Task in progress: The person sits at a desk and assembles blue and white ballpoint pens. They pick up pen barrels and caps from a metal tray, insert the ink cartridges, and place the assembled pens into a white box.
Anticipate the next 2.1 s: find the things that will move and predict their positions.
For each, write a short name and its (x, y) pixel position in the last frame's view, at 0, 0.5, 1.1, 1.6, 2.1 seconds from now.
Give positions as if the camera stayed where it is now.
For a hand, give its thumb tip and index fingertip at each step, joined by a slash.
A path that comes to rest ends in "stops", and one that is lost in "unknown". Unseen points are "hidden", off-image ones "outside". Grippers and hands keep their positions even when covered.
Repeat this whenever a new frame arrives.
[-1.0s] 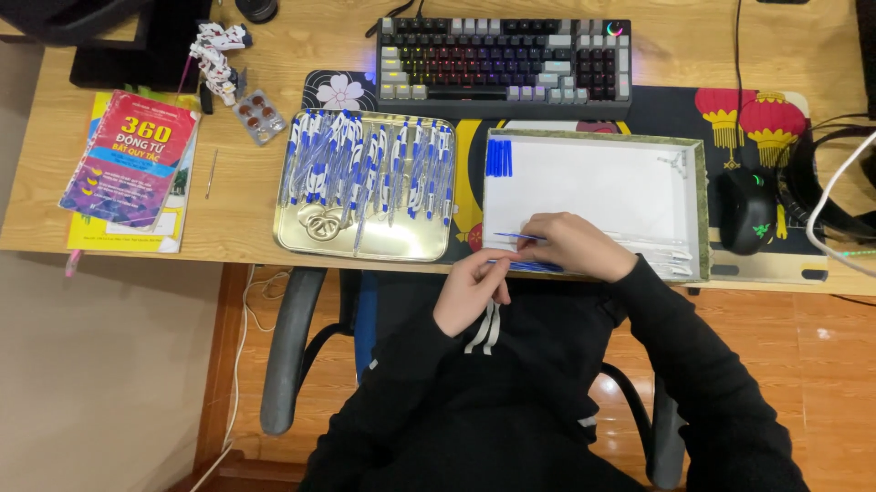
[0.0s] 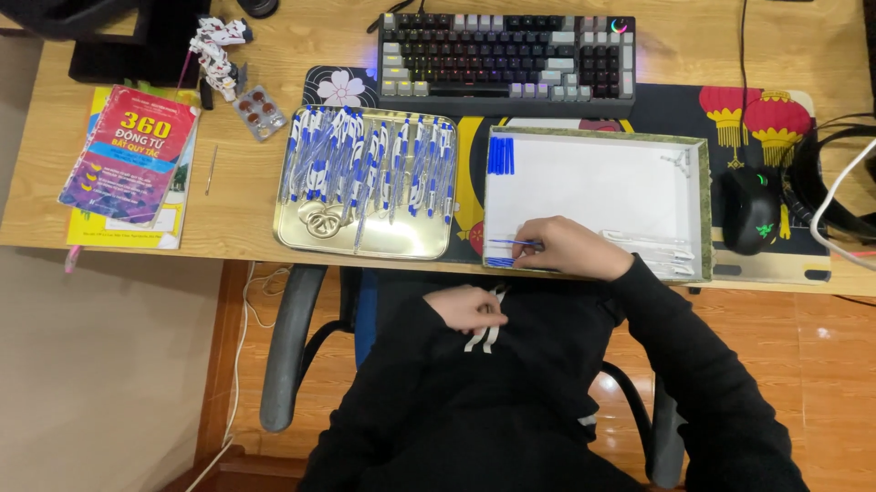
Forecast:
left hand: (506, 319)/(498, 325) (460, 261)/(472, 255) (432, 276)/(441, 274) (459, 262)/(468, 266) (470, 250)/(481, 258)
right hand: (515, 266)/(515, 257) (511, 262)/(512, 253) (519, 244)/(522, 240) (518, 241)/(517, 239) (514, 239)/(513, 239)

